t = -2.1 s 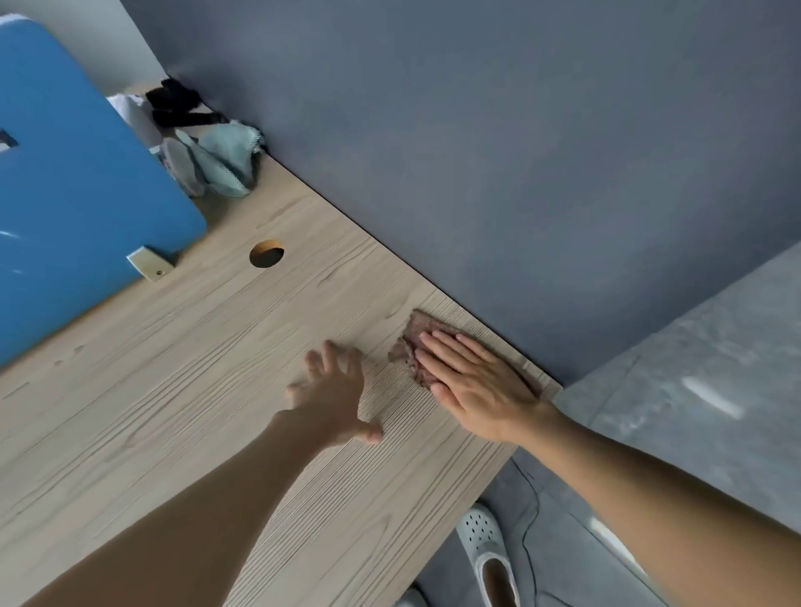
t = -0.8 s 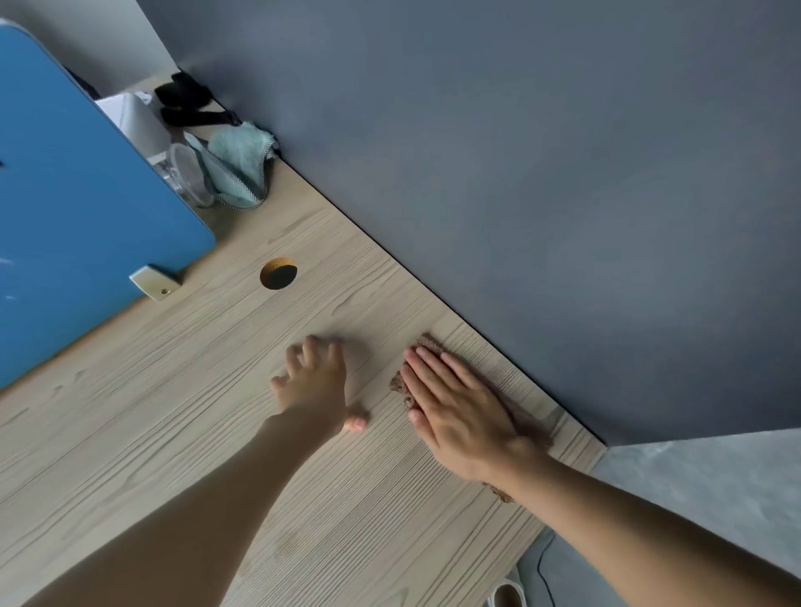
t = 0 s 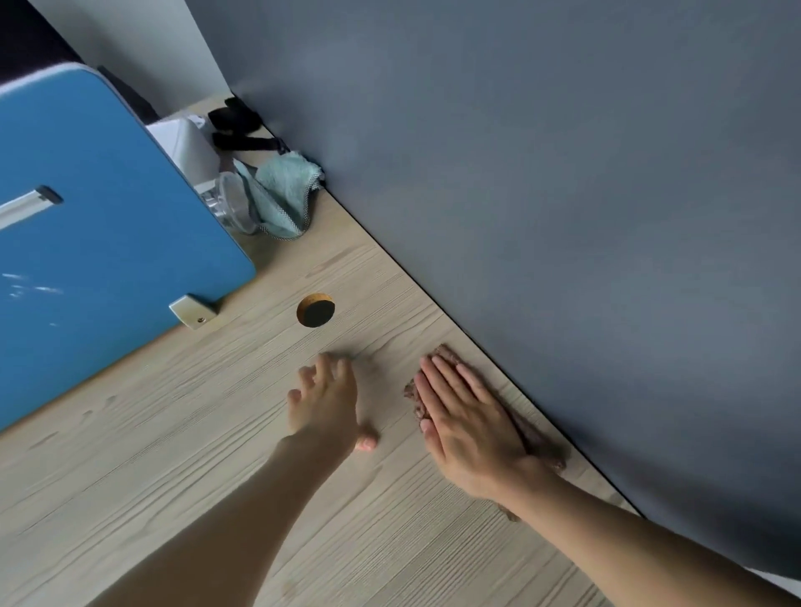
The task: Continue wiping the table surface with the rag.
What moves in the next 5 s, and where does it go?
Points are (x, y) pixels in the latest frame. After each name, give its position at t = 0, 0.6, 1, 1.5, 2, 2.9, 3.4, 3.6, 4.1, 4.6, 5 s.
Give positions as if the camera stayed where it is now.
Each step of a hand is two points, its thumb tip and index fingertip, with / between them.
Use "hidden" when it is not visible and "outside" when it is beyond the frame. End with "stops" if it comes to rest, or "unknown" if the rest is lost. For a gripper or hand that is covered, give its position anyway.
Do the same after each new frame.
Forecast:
brown rag: (479, 429) (446, 365) (435, 345) (418, 323) (398, 308) (363, 264) (348, 278) (350, 280) (357, 297) (371, 325) (378, 337)
left hand: (365, 442)/(340, 362) (351, 406)/(303, 342) (327, 387)/(287, 322) (319, 387)/(285, 326) (314, 387)/(284, 322) (313, 373)/(281, 315) (314, 375)/(282, 314) (315, 374)/(282, 317) (317, 374)/(282, 319) (324, 427)/(283, 345) (320, 429)/(279, 346)
right hand: (425, 420)/(424, 373) (398, 352)/(400, 315) (391, 325)/(396, 293) (364, 312)/(374, 282) (361, 309)/(356, 282) (317, 254)/(325, 235) (298, 282)/(297, 259) (306, 283)/(300, 266) (314, 299)/(316, 272) (324, 335)/(329, 298) (336, 343)/(337, 312)

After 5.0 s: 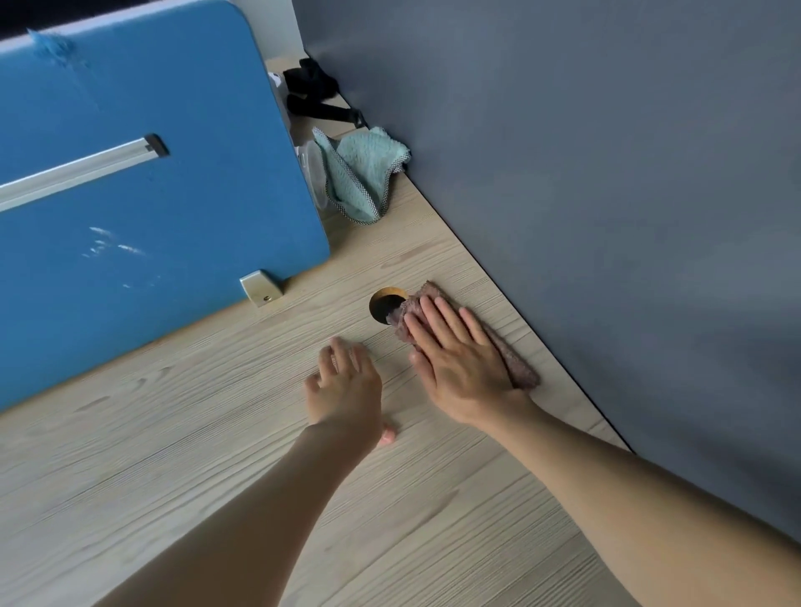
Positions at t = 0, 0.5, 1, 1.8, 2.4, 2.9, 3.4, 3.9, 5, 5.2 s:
brown rag: (461, 347) (466, 407) (488, 433) (504, 498) (550, 502) (567, 556) outside outside outside outside
left hand: (388, 437)/(352, 340) (413, 486)/(382, 377) (389, 478)/(380, 374) (411, 539)/(391, 421) (403, 537)/(387, 422) (401, 536)/(387, 423) (397, 528)/(388, 422) (440, 566)/(420, 484) outside/(500, 576) outside/(500, 568)
right hand: (417, 347)/(415, 311) (415, 413)/(419, 364) (440, 445)/(434, 397) (450, 505)/(445, 448) (505, 498)/(502, 441) (507, 555)/(514, 489) outside/(504, 556) outside/(539, 563) (569, 551)/(538, 490) (556, 543)/(528, 490)

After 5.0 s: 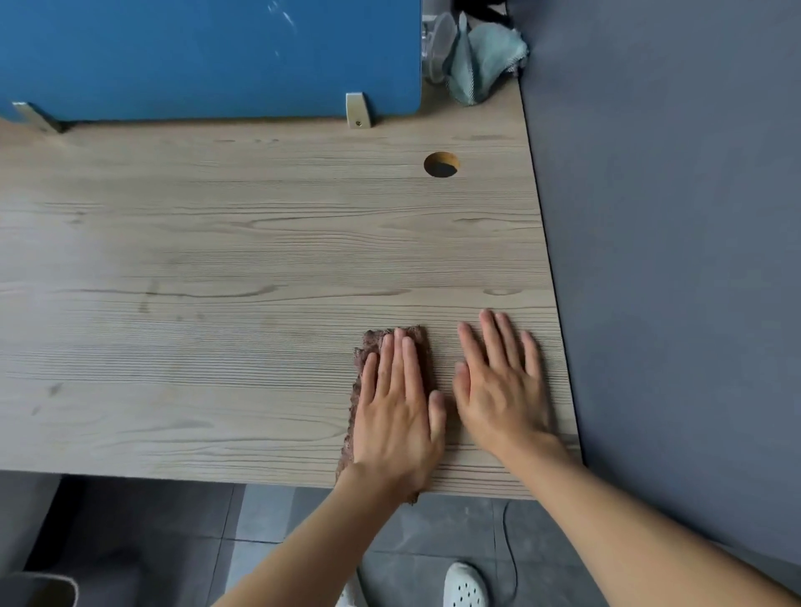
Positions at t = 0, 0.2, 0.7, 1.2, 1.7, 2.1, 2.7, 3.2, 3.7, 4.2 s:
brown rag: (389, 407) (382, 407) (389, 393) (380, 370) (382, 345) (377, 323) (380, 287) (385, 267) (385, 240) (386, 215)
left hand: (430, 391)/(404, 340) (417, 393)/(408, 341) (424, 387)/(423, 335) (415, 363)/(418, 313) (415, 344)/(426, 296) (409, 322)/(420, 276) (413, 274)/(404, 235) (417, 251)/(414, 213) (416, 235)/(428, 202) (419, 198)/(414, 168)
right hand: (464, 364)/(470, 329) (457, 350)/(463, 327) (452, 343)/(460, 309) (460, 314)/(471, 284) (461, 316)/(472, 285) (449, 290)/(459, 264) (451, 290)/(461, 264) (453, 258)/(465, 250) (450, 248)/(462, 224) (437, 220)/(452, 199)

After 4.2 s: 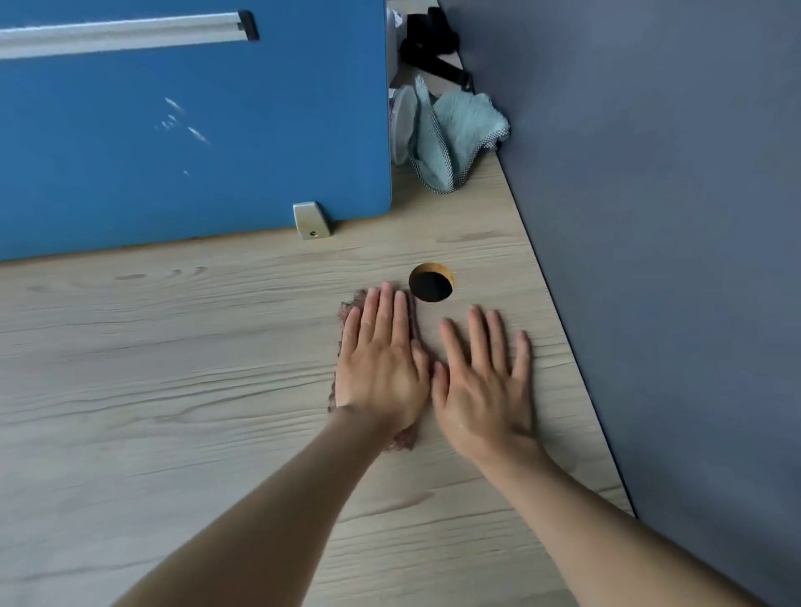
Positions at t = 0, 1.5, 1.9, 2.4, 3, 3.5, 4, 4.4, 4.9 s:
brown rag: (374, 368) (365, 288) (341, 297) (322, 307) (347, 320) (336, 341) (321, 369) (324, 391) (322, 412)
left hand: (415, 345)/(398, 294) (393, 270)/(378, 230) (369, 275)/(351, 232) (350, 285)/(327, 245) (379, 305)/(360, 261) (371, 330)/(353, 283) (350, 362)/(335, 315) (355, 385)/(341, 336) (358, 404)/(343, 347)
right hand: (441, 366)/(451, 326) (434, 334)/(448, 295) (433, 333)/(449, 295) (433, 331)/(449, 295) (433, 333)/(449, 297) (433, 333)/(448, 297) (420, 395)/(428, 343) stops

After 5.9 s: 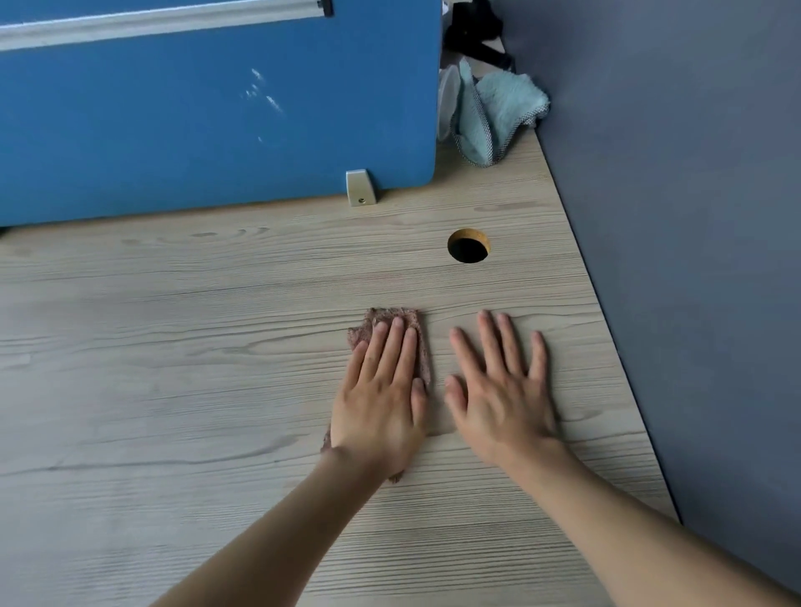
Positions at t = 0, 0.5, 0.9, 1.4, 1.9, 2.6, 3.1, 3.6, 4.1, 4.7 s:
brown rag: (382, 388) (371, 405) (378, 442) (347, 457) (392, 527) (371, 590) outside outside (280, 586) (287, 538)
left hand: (418, 381)/(407, 331) (392, 396)/(379, 346) (402, 435)/(390, 379) (376, 445)/(351, 392) (428, 512)/(399, 446) (408, 581)/(374, 511) outside/(328, 529) (333, 595)/(310, 520) (314, 569)/(305, 494) (332, 516)/(315, 446)
right hand: (451, 378)/(460, 333) (455, 379)/(463, 336) (459, 431)/(467, 379) (461, 429)/(469, 376) (457, 495)/(459, 433) (442, 529)/(441, 462) (407, 528)/(417, 471) (378, 528)/(384, 463) (378, 527)/(382, 462) (384, 446)/(390, 396)

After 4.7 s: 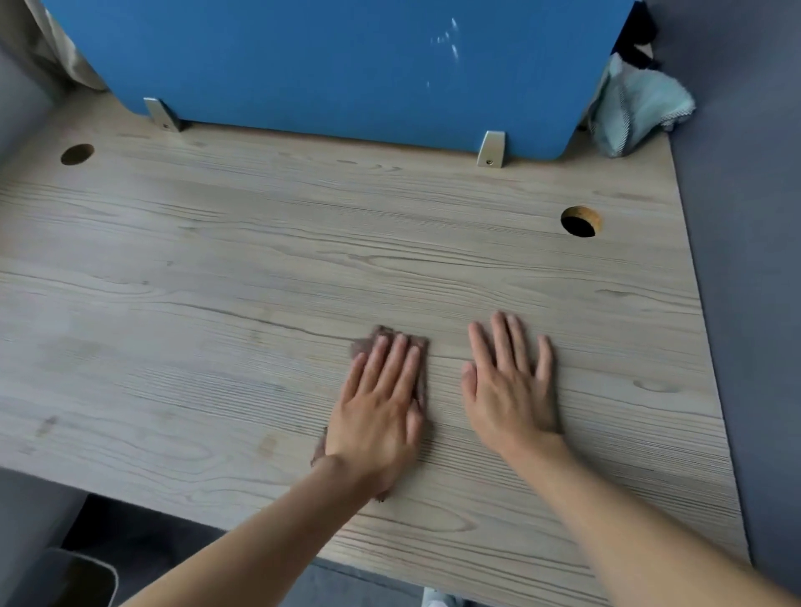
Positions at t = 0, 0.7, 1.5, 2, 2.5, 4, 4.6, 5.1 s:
brown rag: (377, 411) (380, 371) (397, 334) (396, 306) (377, 281) (407, 216) (449, 204) (429, 203)
left hand: (416, 405)/(413, 347) (406, 362)/(407, 314) (428, 330)/(433, 287) (425, 299)/(427, 259) (407, 263)/(405, 227) (437, 198)/(437, 169) (482, 204)/(508, 182) (462, 184)/(460, 156)
right hand: (471, 365)/(479, 330) (470, 345)/(480, 323) (473, 311)/(481, 292) (472, 287)/(486, 261) (465, 253)/(476, 231) (473, 237)/(482, 215) (472, 237)/(490, 218) (473, 234)/(491, 217)

